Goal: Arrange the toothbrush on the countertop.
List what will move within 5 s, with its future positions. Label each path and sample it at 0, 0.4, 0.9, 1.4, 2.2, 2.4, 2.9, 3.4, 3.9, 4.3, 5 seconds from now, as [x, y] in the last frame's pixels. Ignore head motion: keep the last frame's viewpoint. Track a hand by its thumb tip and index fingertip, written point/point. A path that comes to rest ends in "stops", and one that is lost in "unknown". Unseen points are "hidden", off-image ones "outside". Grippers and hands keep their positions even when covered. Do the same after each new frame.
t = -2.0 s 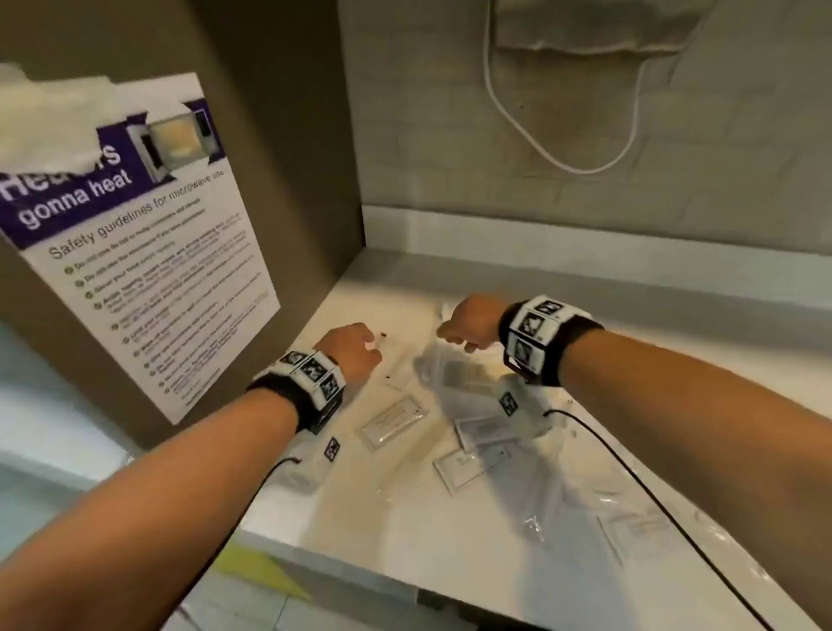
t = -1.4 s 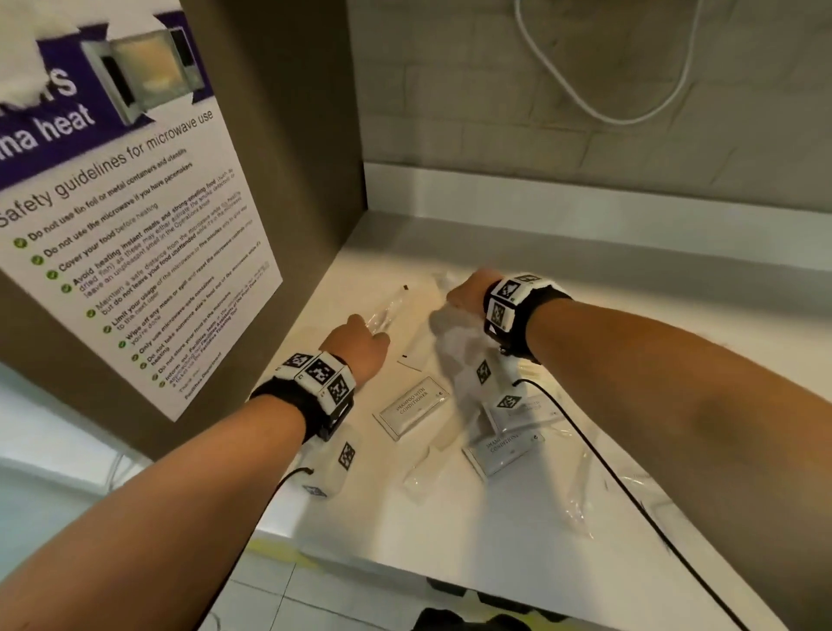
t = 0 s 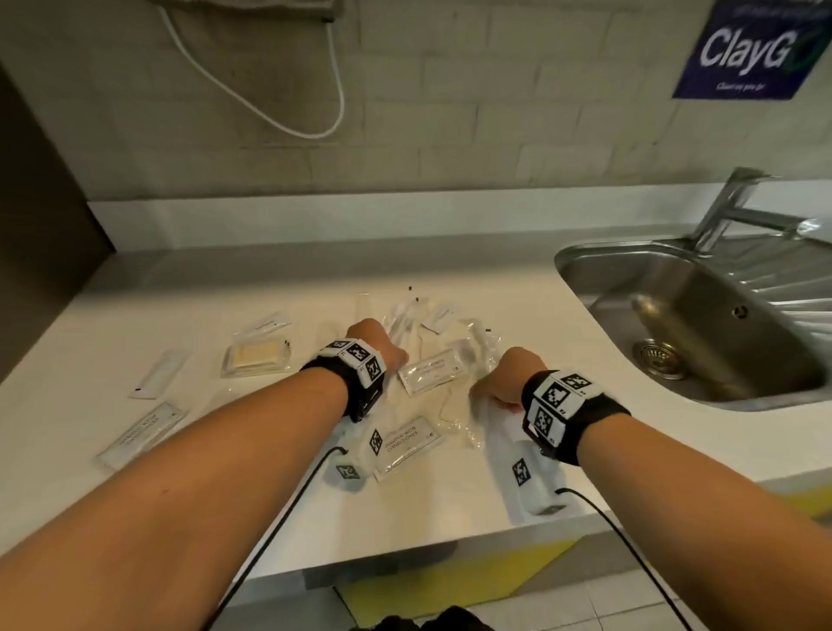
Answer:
wrapped white toothbrush: hidden hidden [374, 288] [197, 308] outside [40, 316] [83, 309] [116, 331] [114, 326] [102, 332] [83, 348]
wrapped white toothbrush: hidden hidden [387, 281] [218, 308] [23, 327] [74, 319] [113, 314] [133, 333] [134, 332] [123, 333] [103, 355]
wrapped white toothbrush: hidden hidden [398, 277] [237, 303] [52, 323] [101, 318] [137, 312] [144, 325] [150, 337] [158, 331] [120, 306]
wrapped white toothbrush: hidden hidden [419, 275] [238, 294] [37, 318] [87, 312] [123, 305] hidden hidden hidden [118, 285]
wrapped white toothbrush: [484, 349] [502, 312] [448, 254] [263, 283] [71, 309] [114, 305] [151, 301] [175, 334] [192, 333] [194, 337] [183, 302]
white toothpaste sachet: [160, 373] [160, 373] [160, 373] [161, 378] [162, 385] [185, 393] [194, 400] stops
left hand: [408, 356]/[387, 351] [407, 342]/[391, 334] [422, 281]/[393, 296] [258, 308]/[258, 282] [77, 335]/[76, 317] [116, 330]/[115, 310] [150, 329]/[153, 306] [151, 337]/[147, 345] [149, 336]/[149, 344] [143, 333]/[126, 345] [97, 334]/[68, 327]
right hand: [475, 398]/[493, 391] [488, 363]/[502, 356] [417, 284]/[430, 265] [240, 275]/[244, 291] [162, 405]/[165, 362] [191, 418]/[184, 374] [133, 294]/[166, 302] [184, 322]/[185, 328] [161, 330]/[206, 325] [180, 316]/[212, 319] [110, 357]/[103, 338]

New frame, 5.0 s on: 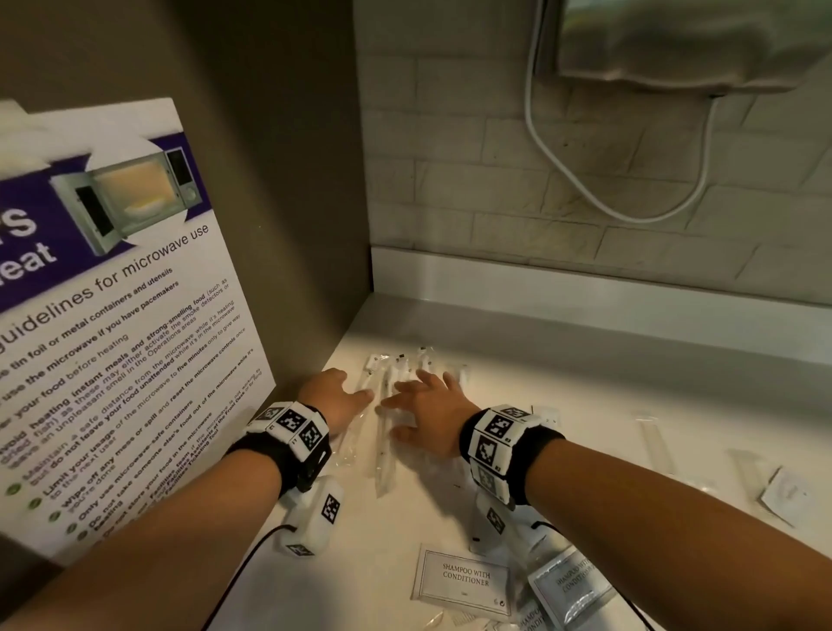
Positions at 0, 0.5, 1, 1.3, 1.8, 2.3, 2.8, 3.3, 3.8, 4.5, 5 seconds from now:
wrapped white toothbrush: [360, 403] [349, 395] [360, 393] [357, 395] [347, 388] [346, 385] [354, 366] [353, 379] stops
wrapped white toothbrush: [382, 423] [377, 412] [375, 410] [371, 412] [372, 411] [371, 409] [372, 410] [386, 375] [390, 372] [386, 375] [381, 389]
wrapped white toothbrush: [402, 371] [407, 367] [406, 368] [405, 368] [406, 366] [405, 367] [398, 393] [410, 380] stops
wrapped white toothbrush: [425, 362] [426, 362] [427, 362] [428, 363] [427, 363] [428, 365] [430, 362] [436, 389] stops
wrapped white toothbrush: [460, 383] [460, 383] [460, 383] [460, 383] [460, 383] [460, 383] [462, 384] [464, 385] [461, 391] [462, 407] [467, 390]
left hand: [374, 392]/[344, 372] [343, 414]/[338, 396] [352, 406]/[359, 397] [343, 405]/[351, 391] [333, 399]/[344, 394] [333, 396]/[343, 389] [356, 385]/[360, 377] [407, 438]/[413, 403] [424, 428]/[431, 399] [434, 451]/[437, 416] [382, 426]/[361, 416]
right hand: [390, 428]/[378, 399] [378, 422]/[376, 400] [373, 429]/[378, 408] [364, 433]/[380, 405] [361, 439]/[380, 403] [359, 439]/[377, 401] [385, 422]/[398, 380] [428, 464]/[427, 423] [438, 448]/[444, 399] [451, 460]/[460, 411] [390, 450]/[396, 433]

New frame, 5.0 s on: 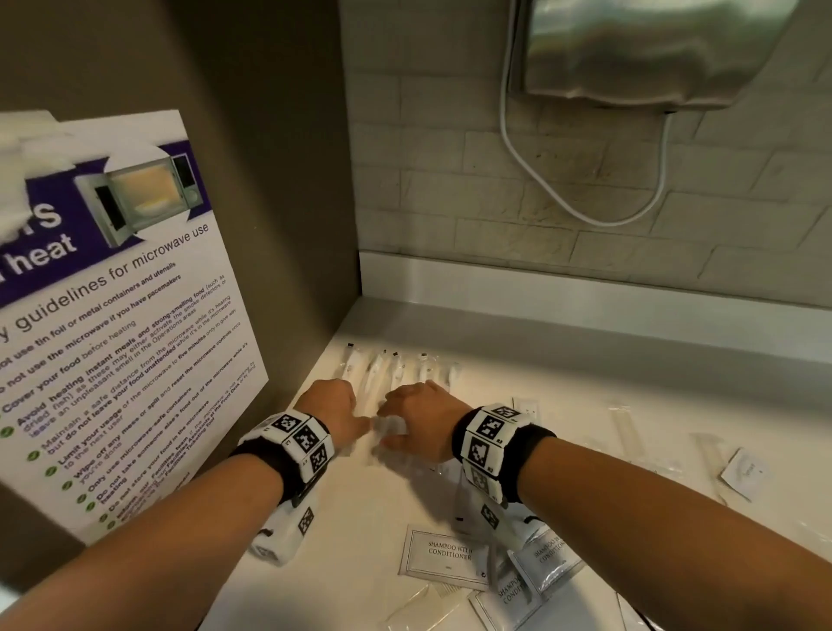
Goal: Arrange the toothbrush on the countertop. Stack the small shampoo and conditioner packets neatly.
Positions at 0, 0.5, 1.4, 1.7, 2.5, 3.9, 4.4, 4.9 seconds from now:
wrapped white toothbrush: [369, 384] [361, 392] [370, 384] [369, 385] [368, 384] [359, 400] stops
wrapped white toothbrush: [394, 372] [394, 388] [392, 394] [388, 399] stops
shampoo and conditioner packet: [445, 557] [445, 557] [445, 557] [445, 557] [445, 557] [468, 505] [470, 521] [484, 484]
shampoo and conditioner packet: [547, 561] [547, 561] [547, 561] [547, 561] [547, 561] [547, 561] [549, 581] [546, 557]
left hand: [371, 419]/[350, 410] [349, 403]/[357, 409] [366, 421]/[371, 393] [366, 419]/[370, 391] [365, 421]/[366, 394] [477, 507]/[475, 508] [465, 512]/[475, 518] [477, 476]/[488, 460]
right hand: [378, 439]/[384, 424] [386, 453]/[396, 441] [381, 450]/[394, 410] [382, 455]/[396, 425] [385, 454]/[396, 416] [561, 483]/[550, 475] [571, 587]/[564, 573] [566, 561]/[570, 560]

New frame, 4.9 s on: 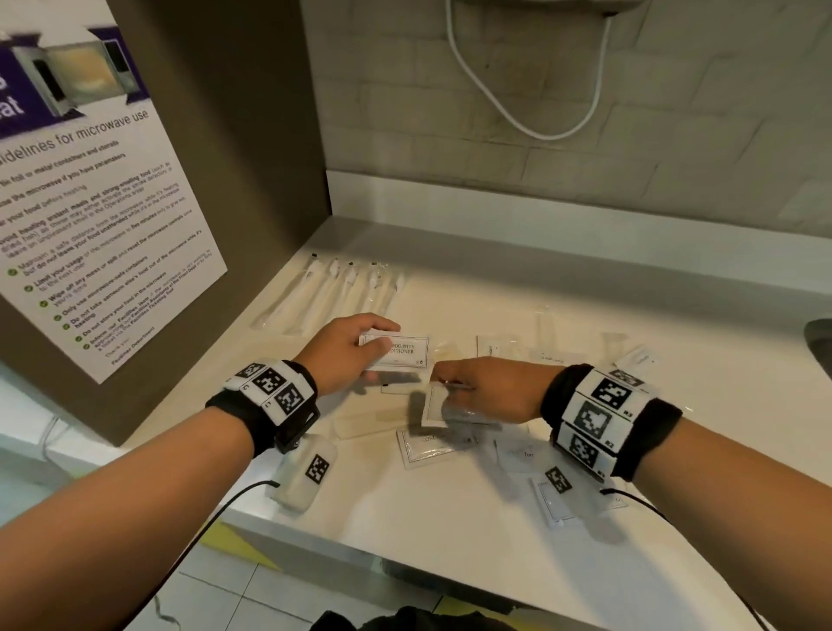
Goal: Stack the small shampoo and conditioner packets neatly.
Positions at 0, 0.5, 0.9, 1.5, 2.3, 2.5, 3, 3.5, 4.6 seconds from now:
shampoo and conditioner packet: [397, 350] [398, 337] [433, 355] [529, 359] [530, 355] [525, 354] [515, 354] [525, 348] [527, 349]
shampoo and conditioner packet: [438, 403] [450, 441] [470, 348] [543, 367] [543, 367] [536, 368] [528, 366] [539, 359] [530, 350]
shampoo and conditioner packet: [430, 446] [431, 449] [467, 350] [542, 370] [540, 364] [533, 363] [524, 363] [535, 355] [529, 350]
shampoo and conditioner packet: [562, 502] [562, 502] [562, 502] [562, 502] [562, 502] [562, 502] [583, 474] [644, 435] [551, 352]
shampoo and conditioner packet: hidden hidden hidden [616, 421] [616, 421] [616, 421] [603, 426] [591, 431] [533, 348]
white toothpaste sachet: hidden hidden [538, 452] [538, 452] [544, 476] [558, 478] [540, 454] stops
left hand: [388, 341]/[400, 331] [403, 329]/[400, 321] [443, 293]/[470, 339] [539, 342]/[538, 288] [539, 341]/[543, 326] [528, 341]/[533, 327] [519, 340]/[527, 327] [526, 333]/[535, 321] [550, 346]/[550, 321]
right hand: [444, 398]/[449, 399] [458, 445]/[446, 427] [463, 361]/[474, 328] [537, 385]/[573, 351] [596, 510]/[583, 489] [598, 507]/[584, 470] [591, 494]/[543, 433] [641, 455]/[612, 403] [539, 386]/[547, 306]

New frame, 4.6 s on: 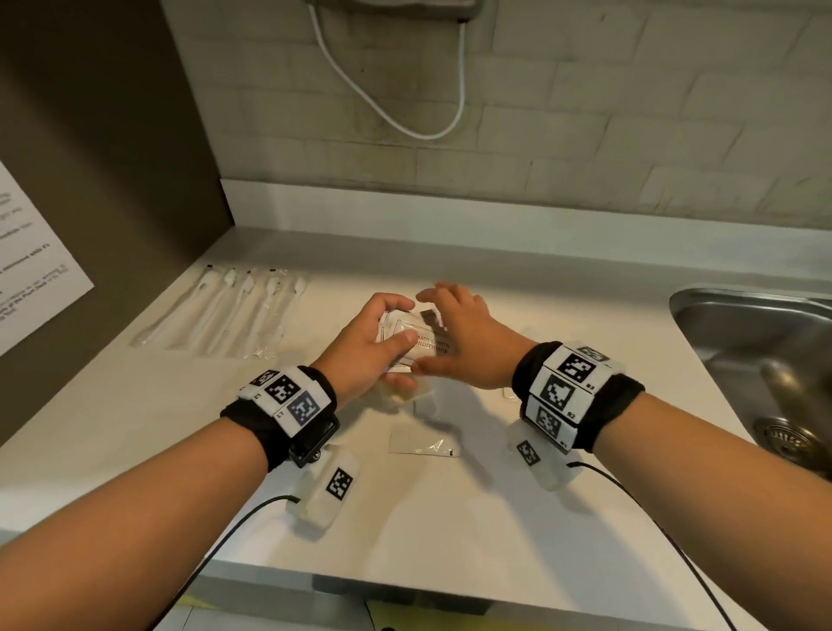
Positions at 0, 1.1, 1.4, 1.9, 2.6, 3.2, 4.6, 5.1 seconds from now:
shampoo and conditioner packet: [408, 338] [346, 303] [337, 296] [350, 295] [358, 281] [363, 298] [357, 292] [350, 289]
left hand: [417, 331]/[417, 307] [342, 328]/[344, 289] [334, 330]/[348, 276] [339, 322]/[353, 264] [346, 303]/[351, 275] [347, 315]/[358, 292] [332, 306]/[351, 289] [316, 304]/[328, 275]
right hand: [411, 371]/[418, 294] [353, 333]/[355, 301] [347, 326]/[343, 289] [370, 325]/[365, 284] [372, 303]/[373, 280] [370, 308]/[374, 288] [366, 305]/[367, 287] [375, 327]/[376, 310]

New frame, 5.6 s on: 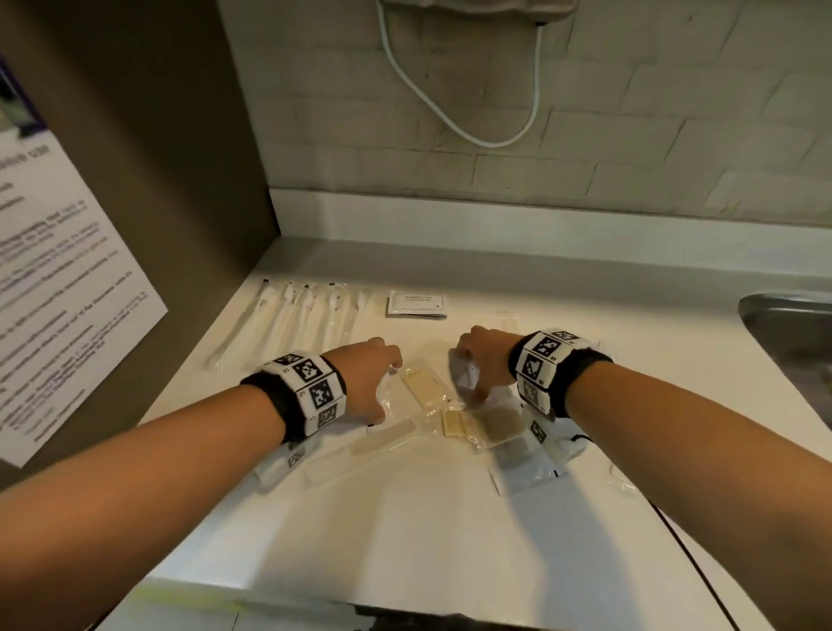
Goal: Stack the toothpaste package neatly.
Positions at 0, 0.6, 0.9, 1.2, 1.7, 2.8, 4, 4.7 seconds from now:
white toothpaste sachet: [381, 394] [410, 361] [432, 349] [434, 358] [422, 329] [463, 356] [504, 381] [444, 374]
white toothpaste sachet: [463, 372] [464, 328] [464, 317] [476, 313] [461, 318] [471, 355] [512, 385] [453, 379]
white toothpaste sachet: hidden [532, 371] [532, 371] [532, 371] [532, 371] [519, 364] [527, 384] [463, 382]
left hand: [387, 417]/[400, 367] [391, 343]/[398, 347] [413, 337]/[417, 341] [421, 353]/[408, 320] [409, 340]/[420, 307] [451, 355]/[461, 335] [521, 378]/[527, 353] [436, 388]/[452, 359]
right hand: [471, 401]/[464, 356] [470, 320]/[480, 328] [476, 304]/[478, 312] [504, 302]/[490, 307] [485, 309]/[493, 307] [523, 371]/[515, 350] [517, 357]/[523, 357] [502, 468]/[481, 416]

